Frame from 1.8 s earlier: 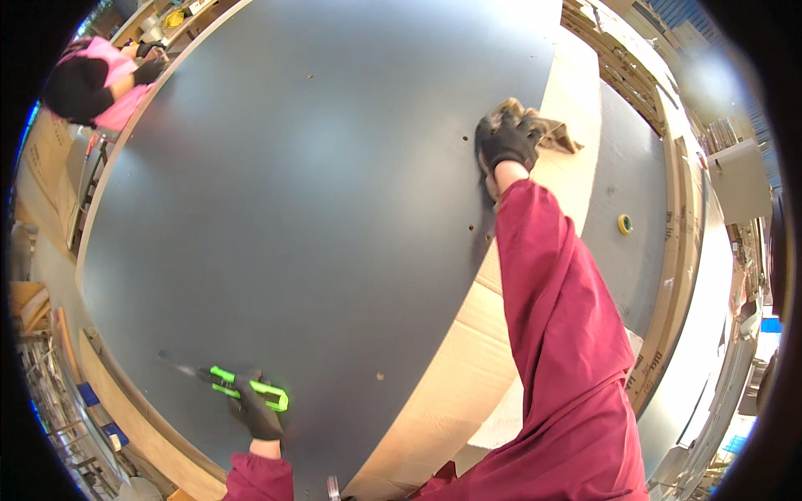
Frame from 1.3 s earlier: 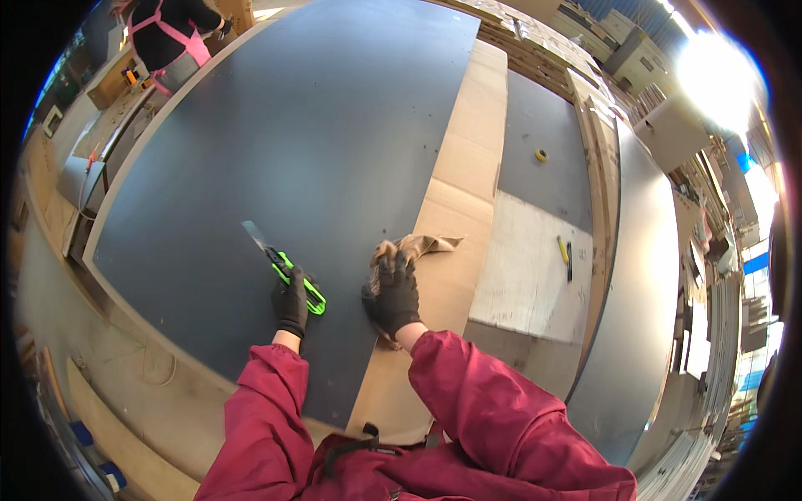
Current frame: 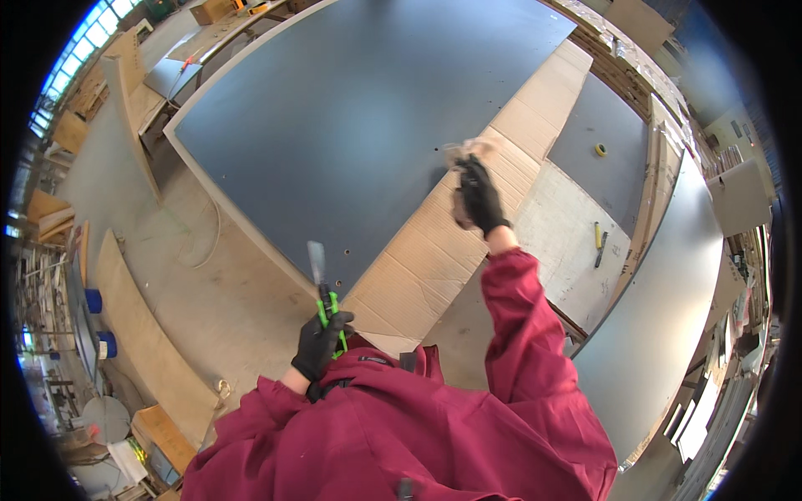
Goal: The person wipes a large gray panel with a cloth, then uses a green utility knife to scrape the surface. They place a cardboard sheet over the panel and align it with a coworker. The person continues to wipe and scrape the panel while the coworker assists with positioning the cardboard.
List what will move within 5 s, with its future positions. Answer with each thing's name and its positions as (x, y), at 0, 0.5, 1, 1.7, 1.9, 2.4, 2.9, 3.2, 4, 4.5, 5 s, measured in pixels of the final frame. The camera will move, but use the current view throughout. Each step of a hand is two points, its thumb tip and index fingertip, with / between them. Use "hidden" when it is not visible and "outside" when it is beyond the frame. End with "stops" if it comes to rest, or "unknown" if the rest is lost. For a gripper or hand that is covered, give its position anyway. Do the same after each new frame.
brown wiping cloth: (466, 165) (357, 305) (569, 219) stops
green utility knife: (328, 304) (309, 310) (384, 273) (439, 203) (426, 214) (437, 203) (437, 276) (479, 310) (380, 294) (343, 273) (274, 220)
left hand: (339, 317)/(346, 319) (320, 317)/(330, 319) (388, 289)/(397, 291) (365, 315)/(350, 279) (362, 323)/(350, 288) (361, 321)/(352, 288) (328, 256)/(302, 232) (441, 278)/(433, 249) (284, 211)/(274, 187) (259, 213)/(252, 182) (219, 166)/(217, 147)
right hand: (464, 179)/(464, 164) (363, 342)/(347, 333) (446, 255)/(453, 231) (440, 216)/(437, 196) (437, 225)/(430, 210) (441, 218)/(438, 213) (433, 283)/(432, 257) (471, 309)/(479, 288) (370, 285)/(376, 273) (343, 250)/(352, 243) (271, 226)/(283, 202)

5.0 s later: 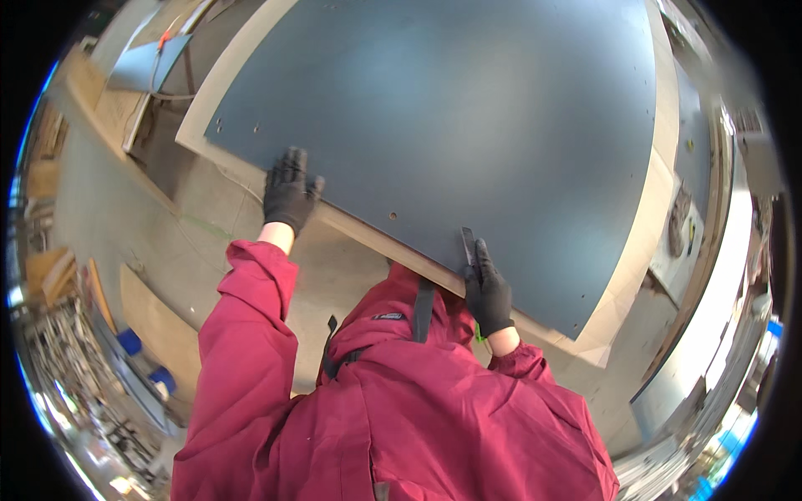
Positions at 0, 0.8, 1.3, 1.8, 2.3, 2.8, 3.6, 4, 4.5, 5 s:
green utility knife: (474, 266) (425, 236) (446, 238) (438, 237) (420, 239) (428, 258) (441, 280) (422, 240) (384, 221) (294, 157)
left hand: (319, 181)/(302, 151) (258, 118)/(255, 91) (261, 121)/(261, 94) (297, 141)/(298, 106) (386, 201)/(409, 167) (395, 218)/(420, 185) (382, 240)/(412, 212) (260, 121)/(253, 95) (277, 175)/(287, 146) (228, 181)/(231, 154)
right hand: (470, 272)/(481, 241) (420, 249)/(443, 229) (435, 250)/(461, 236) (427, 251)/(448, 231) (414, 256)/(432, 237) (422, 260)/(447, 248) (436, 273)/(457, 265) (418, 236)/(443, 225) (374, 220)/(403, 210) (292, 174)/(310, 147)

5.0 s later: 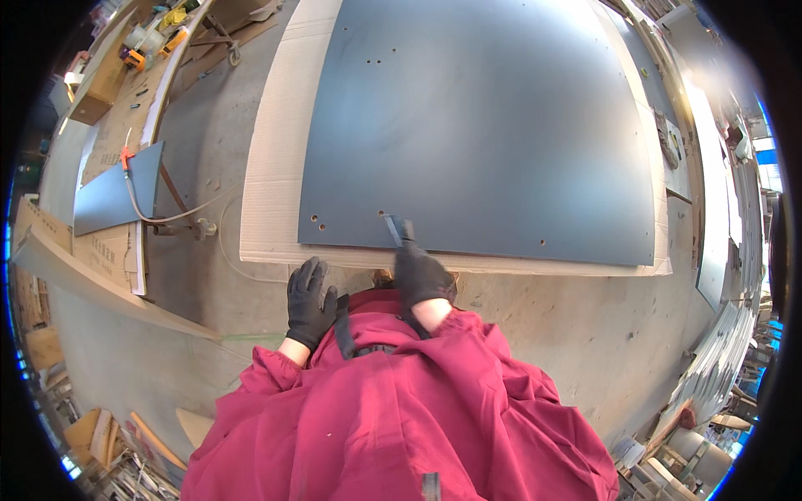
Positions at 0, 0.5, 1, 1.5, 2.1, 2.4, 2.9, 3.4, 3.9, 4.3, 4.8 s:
green utility knife: (399, 238) (351, 247) (506, 268) (530, 233) (520, 259) (523, 262) (516, 275) (512, 298) (535, 365) (519, 408) (576, 364)
large gray panel: (482, 94) (482, 94) (480, 54) (501, 74) (488, 53) (478, 48) (503, 37) stops
left hand: (335, 290)/(326, 261) (307, 271)/(294, 248) (310, 200)/(308, 203) (271, 183)/(274, 189) (285, 201)/(292, 208) (277, 235)/(264, 245) (282, 228)/(288, 230) (299, 229)/(317, 237) (640, 349)/(641, 341) (680, 460)/(678, 475) (670, 276)/(672, 264)
right hand: (405, 255)/(410, 223) (369, 271)/(366, 245) (499, 257)/(515, 239) (521, 228)/(557, 239) (526, 239)/(552, 247) (534, 240)/(553, 248) (517, 259)/(537, 255) (510, 291)/(525, 290) (537, 357)/(542, 358) (532, 393)/(533, 395) (572, 357)/(573, 359)

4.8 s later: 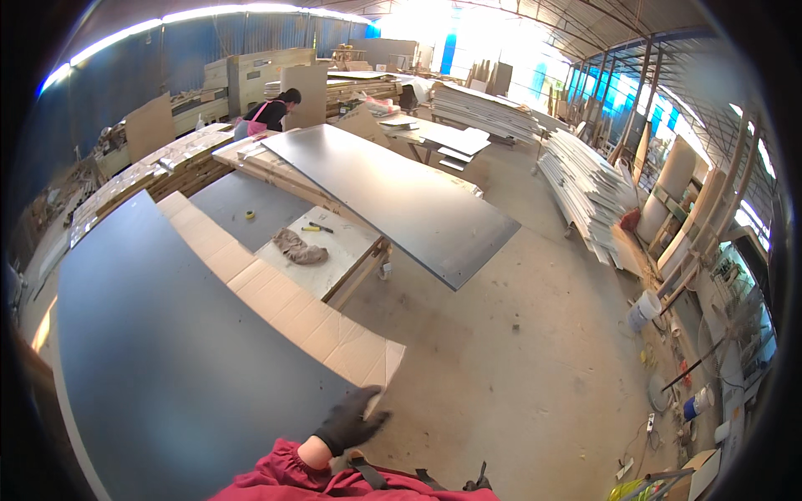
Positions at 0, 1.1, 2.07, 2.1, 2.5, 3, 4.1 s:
green utility knife: (482, 475) (454, 325) (490, 356) (493, 358) (532, 309) (526, 235) (512, 258)
left hand: (385, 416)/(379, 395) (298, 416)/(280, 406) (295, 411)/(280, 403) (295, 410)/(280, 402) (363, 344)/(357, 341) (470, 299)/(459, 300) (466, 307)/(455, 307)
right hand: (470, 479)/(475, 476) (458, 294)/(468, 293) (490, 316)/(486, 326) (495, 321)/(491, 331) (527, 288)/(527, 287) (523, 233)/(524, 229) (508, 262)/(498, 249)

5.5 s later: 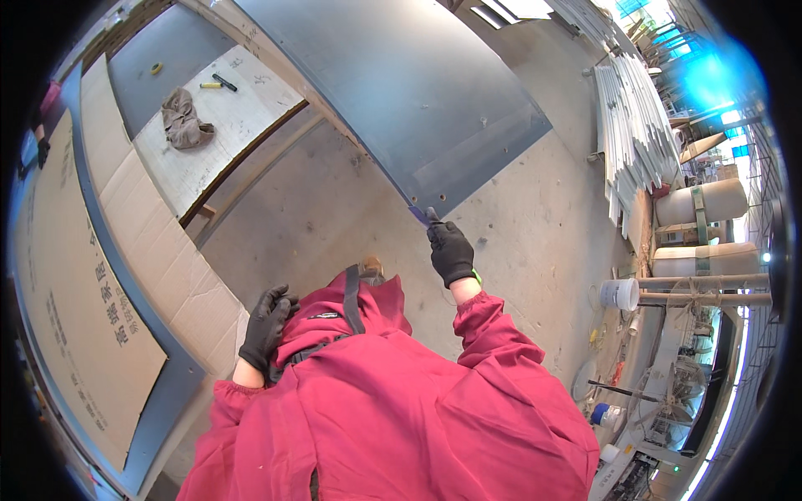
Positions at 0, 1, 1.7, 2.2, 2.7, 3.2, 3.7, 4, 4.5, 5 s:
green utility knife: (432, 224) (304, 196) (271, 167) (250, 122) (247, 99) stops
printed cardboard sheet: (78, 294) (102, 353) (103, 341) (94, 336) (99, 344) (99, 344) (99, 344) (99, 344) (99, 344) (95, 357)
left hand: (286, 301)/(288, 288) (207, 415)/(221, 436) (226, 424)/(232, 420) (220, 382)/(210, 401) (217, 375)/(204, 389) (370, 401)/(375, 398) (378, 411)/(381, 408) (341, 455)/(346, 452) (200, 484)/(196, 485) (142, 461)/(131, 460)
right hand: (437, 233)/(432, 212) (295, 188)/(281, 170) (260, 164)/(244, 155) (248, 108)/(250, 102) (232, 152)/(233, 147) (199, 344)/(183, 338) (212, 424)/(181, 421) (216, 424)/(187, 425) (211, 429)/(190, 421) (183, 396)/(173, 376)

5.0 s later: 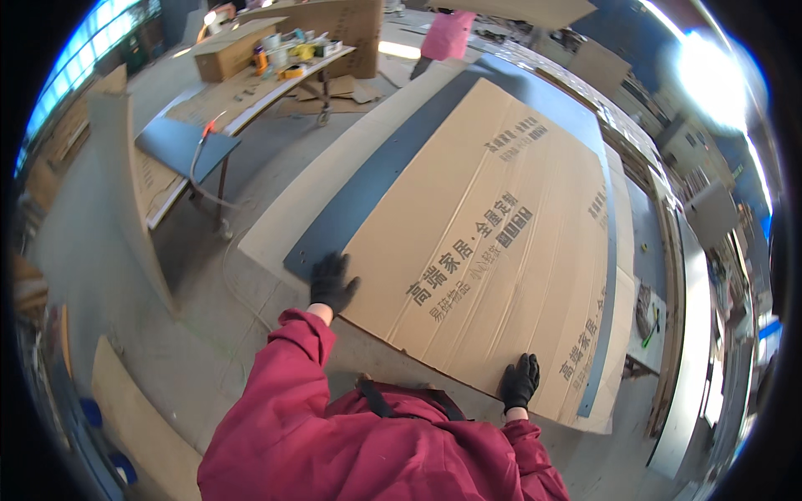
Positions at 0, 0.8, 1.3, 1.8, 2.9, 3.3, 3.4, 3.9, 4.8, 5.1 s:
printed cardboard sheet: (489, 238) (504, 222) (509, 218) stops
right hand: (509, 368)/(525, 356) (518, 353)/(520, 351) stops

